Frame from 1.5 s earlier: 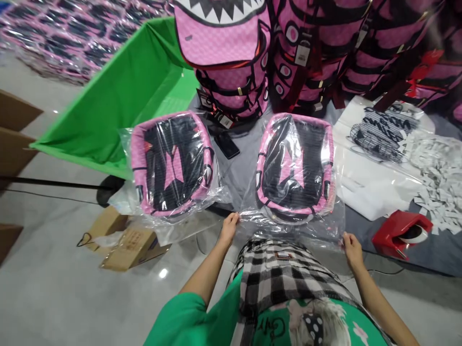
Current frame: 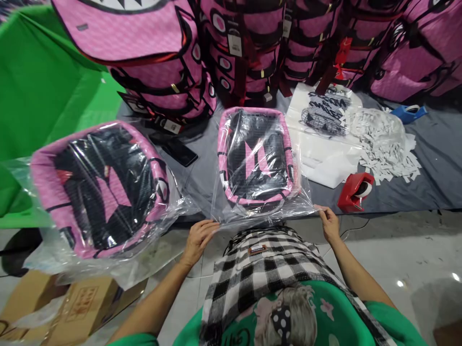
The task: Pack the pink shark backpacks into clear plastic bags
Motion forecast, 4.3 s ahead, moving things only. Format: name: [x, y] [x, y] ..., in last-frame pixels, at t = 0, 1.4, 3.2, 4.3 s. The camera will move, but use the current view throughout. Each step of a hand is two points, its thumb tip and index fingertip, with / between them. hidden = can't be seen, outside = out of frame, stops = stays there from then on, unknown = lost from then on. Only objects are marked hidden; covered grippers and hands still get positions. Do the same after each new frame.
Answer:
left hand: [212, 231]/[217, 226] [253, 208]/[250, 211] [256, 200]/[245, 205] [253, 200]/[249, 204]
right hand: [319, 209]/[315, 210] [317, 199]/[313, 200] [339, 204]/[343, 214] [268, 203]/[271, 199]

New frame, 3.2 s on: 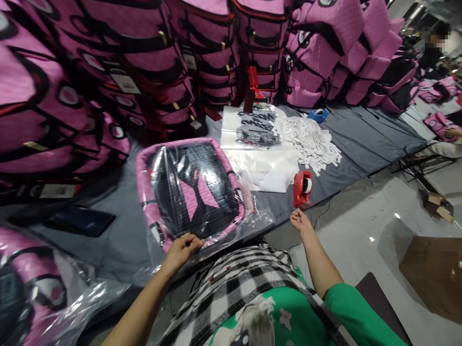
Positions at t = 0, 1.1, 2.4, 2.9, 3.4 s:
left hand: [206, 238]/[197, 248] [205, 237]/[202, 243] [175, 250]/[177, 254] stops
right hand: [293, 204]/[299, 212] [224, 233]/[227, 227] [310, 195]/[315, 199] [310, 198]/[313, 204] [246, 213]/[252, 217]

